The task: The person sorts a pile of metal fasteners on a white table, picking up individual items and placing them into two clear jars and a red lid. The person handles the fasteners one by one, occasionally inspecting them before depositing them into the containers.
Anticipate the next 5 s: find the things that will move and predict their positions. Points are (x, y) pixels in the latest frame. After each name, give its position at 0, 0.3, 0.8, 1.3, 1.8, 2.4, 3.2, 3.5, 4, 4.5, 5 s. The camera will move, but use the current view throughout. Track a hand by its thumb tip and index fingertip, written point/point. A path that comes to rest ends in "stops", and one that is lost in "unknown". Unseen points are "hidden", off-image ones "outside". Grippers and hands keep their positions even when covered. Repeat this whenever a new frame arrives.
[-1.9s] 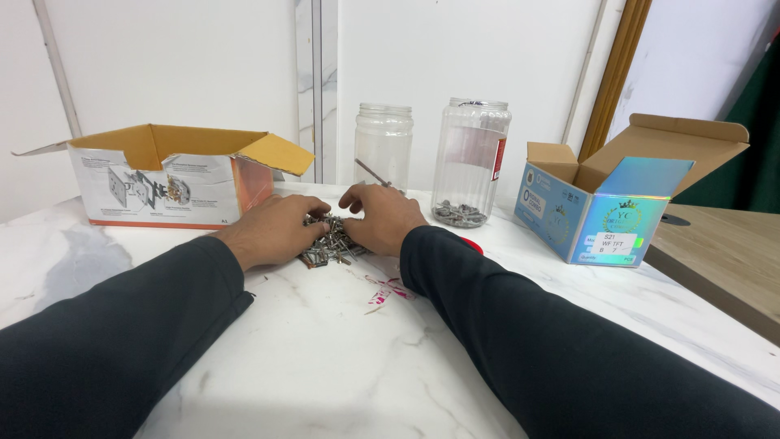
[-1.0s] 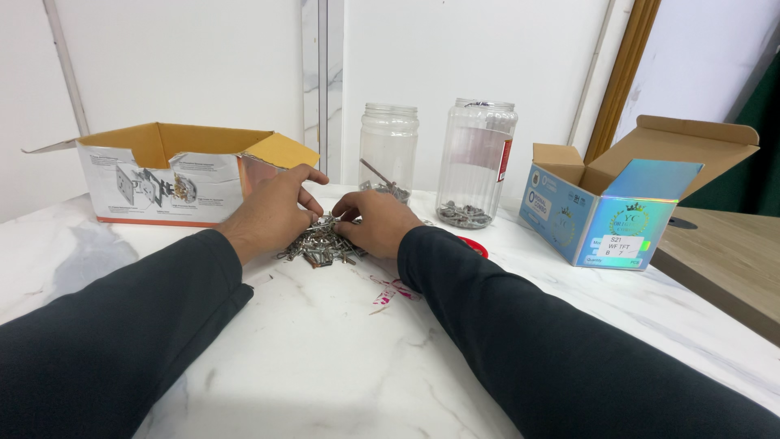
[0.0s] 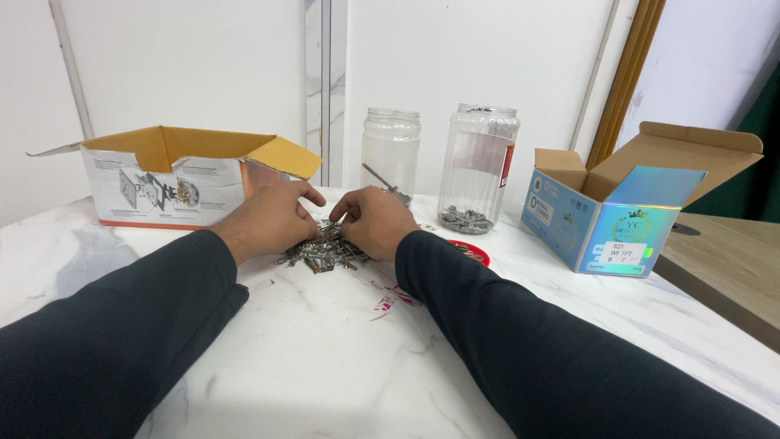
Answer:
thin silver nails: hidden (333, 201) (348, 197) (349, 193) (337, 174) (340, 165) (340, 158) (336, 156) (451, 97) (525, 94) (458, 100)
left hand: (314, 231)/(319, 208) (325, 210)/(326, 187) (316, 233)/(311, 228) (328, 202)/(323, 212) (330, 174)/(335, 179) (338, 167)/(340, 174) (343, 167)/(349, 177) (342, 163)/(337, 176) (343, 171)/(344, 187) (353, 193)/(350, 207) (350, 210)/(351, 219)
right hand: (348, 229)/(338, 223) (337, 210)/(340, 198) (361, 185)/(359, 189) (363, 182)/(363, 188) (353, 182)/(353, 176) (351, 177)/(344, 182) (350, 176)/(361, 170) (347, 177)/(358, 170) (447, 117)/(450, 115) (510, 113)/(524, 117) (453, 124)/(469, 121)

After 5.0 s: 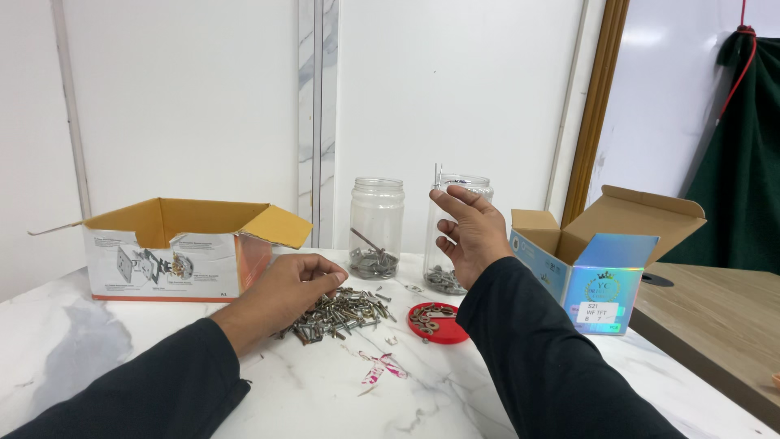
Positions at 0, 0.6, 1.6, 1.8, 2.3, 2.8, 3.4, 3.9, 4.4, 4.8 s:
thin silver nails: (438, 176) (385, 151) hidden hidden hidden hidden hidden hidden hidden hidden
small metal screw: hidden hidden hidden hidden hidden hidden hidden (361, 280) (364, 276) (349, 252)
left hand: (340, 279)/(341, 285) (338, 268)/(335, 272) (361, 341)/(340, 286) (366, 339)/(341, 288) (362, 328)/(340, 297) (363, 329)/(346, 299) (360, 327)/(342, 301) (351, 292)/(343, 275) (344, 295)/(344, 271) (350, 260)/(353, 256)
right hand: (434, 198)/(449, 193) (398, 162)/(397, 159) (369, 278)/(363, 238) (375, 294)/(360, 262) (369, 297)/(359, 286) (366, 296)/(360, 276) (361, 301)/(367, 268) (373, 282)/(364, 257) (380, 282)/(353, 244) (356, 254)/(362, 230)

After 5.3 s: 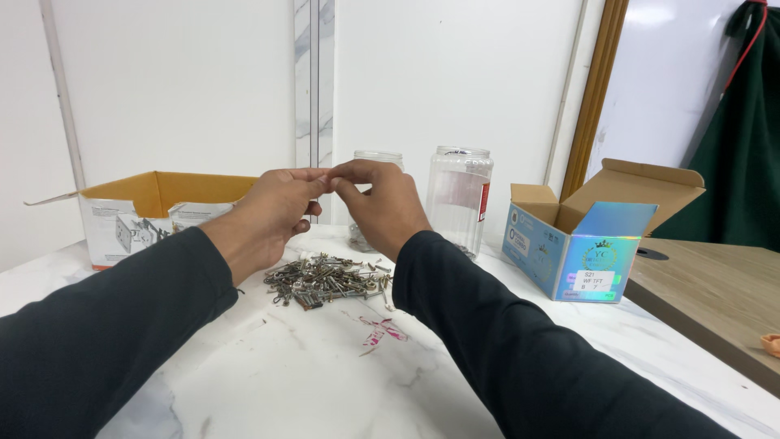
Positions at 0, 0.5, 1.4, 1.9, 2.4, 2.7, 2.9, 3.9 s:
small metal screw: (329, 182) (389, 137) hidden hidden hidden hidden hidden hidden
left hand: (330, 184)/(341, 186) (356, 167)/(361, 160) (335, 188)/(333, 204) (316, 280)/(316, 272) (303, 279)/(312, 272) (309, 262)/(315, 255) (308, 232)/(313, 222) (312, 220)/(313, 197)
right hand: (336, 179)/(327, 174) (381, 164)/(381, 144) (450, 162)/(460, 143) (337, 265)/(349, 247) (335, 285)/(330, 280) (334, 276)/(330, 268) (329, 256)/(328, 239) (348, 224)/(349, 213)

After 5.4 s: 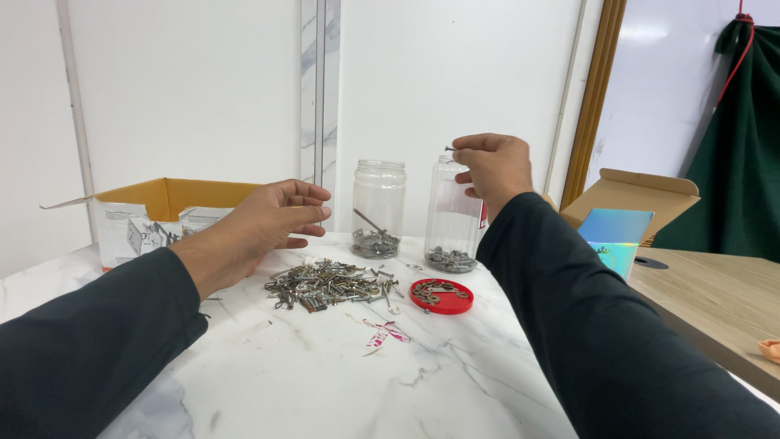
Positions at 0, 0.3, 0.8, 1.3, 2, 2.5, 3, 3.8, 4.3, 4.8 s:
dark flat-head screw: (450, 149) (348, 179) (377, 155) hidden hidden hidden hidden hidden hidden hidden
short dark bolt: hidden hidden hidden hidden hidden hidden hidden (395, 201) (333, 231) (324, 225)
left hand: (328, 211)/(326, 202) (318, 196)/(319, 189) (326, 231)/(331, 227) (327, 248)/(333, 235) (322, 280)/(318, 275) (330, 285)/(322, 278) (323, 281)/(325, 281) (326, 233)/(320, 230) (326, 240)/(329, 237) (319, 223)/(327, 227)
right hand: (458, 155)/(454, 149) (358, 181)/(354, 177) (387, 157)/(383, 154) (381, 153)/(384, 152) (327, 286)/(325, 264) (343, 278)/(333, 266) (347, 248)/(343, 241) (398, 191)/(401, 180) (341, 224)/(343, 217) (328, 218)/(326, 221)

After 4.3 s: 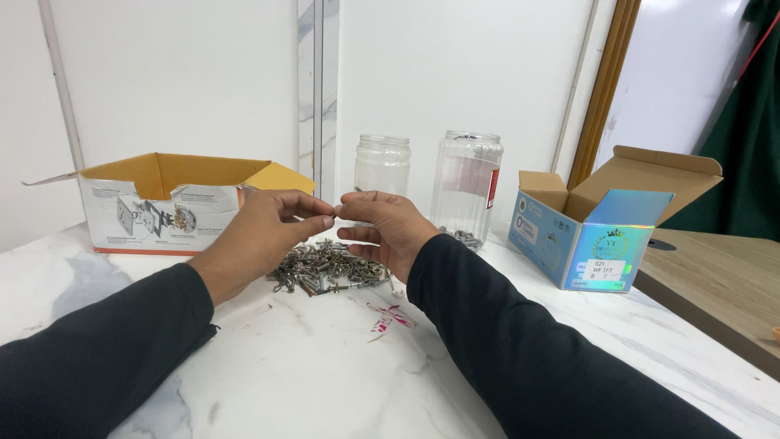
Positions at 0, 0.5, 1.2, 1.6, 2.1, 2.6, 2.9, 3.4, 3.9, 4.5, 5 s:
short dark bolt: (335, 216) (327, 210) (460, 131) hidden hidden hidden hidden hidden hidden hidden hidden
small metal screw: hidden hidden hidden hidden hidden hidden hidden hidden (326, 227) (324, 218) (413, 160)
left hand: (328, 225)/(331, 223) (321, 208)/(329, 212) (318, 204)/(321, 206) (325, 222)/(322, 225) (321, 229)/(318, 228) (318, 263)/(312, 251) (316, 267)/(311, 262) (310, 256)/(316, 245) (310, 217)/(314, 207) (317, 221)/(325, 219) (334, 248)/(317, 228)
right hand: (343, 209)/(345, 202) (330, 204)/(328, 206) (462, 141)/(464, 126) (471, 160)/(479, 135) (440, 143)/(439, 135) (318, 250)/(323, 243) (333, 265)/(326, 255) (336, 263)/(329, 256) (324, 234)/(332, 228) (326, 226)/(333, 225) (415, 165)/(414, 155)

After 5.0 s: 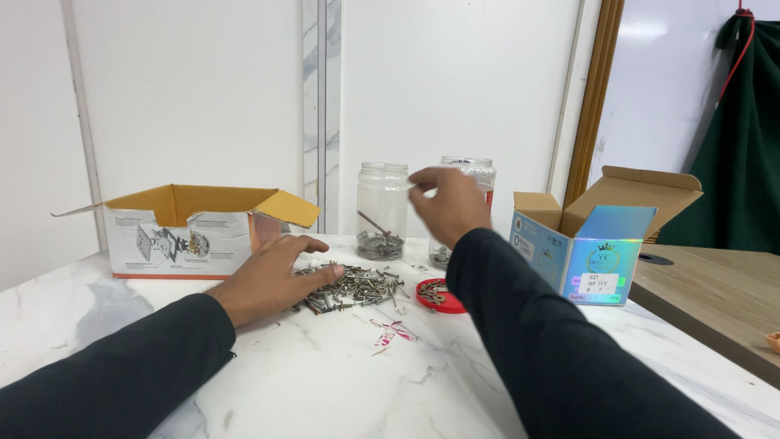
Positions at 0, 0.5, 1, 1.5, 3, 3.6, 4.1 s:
small silver fastener: hidden hidden hidden hidden (351, 240) (345, 234) (447, 158)
left hand: (338, 271)/(321, 252) (349, 312)/(329, 268) (350, 308)/(330, 268) (355, 305)/(335, 272) (350, 257)/(345, 237) (350, 252)/(339, 233) (356, 270)/(341, 239)
right hand: (413, 190)/(412, 180) (465, 181)/(477, 154) (456, 174)/(463, 157) (392, 276)/(391, 271) (355, 243)/(355, 240) (348, 236)/(349, 236) (427, 195)/(445, 165)

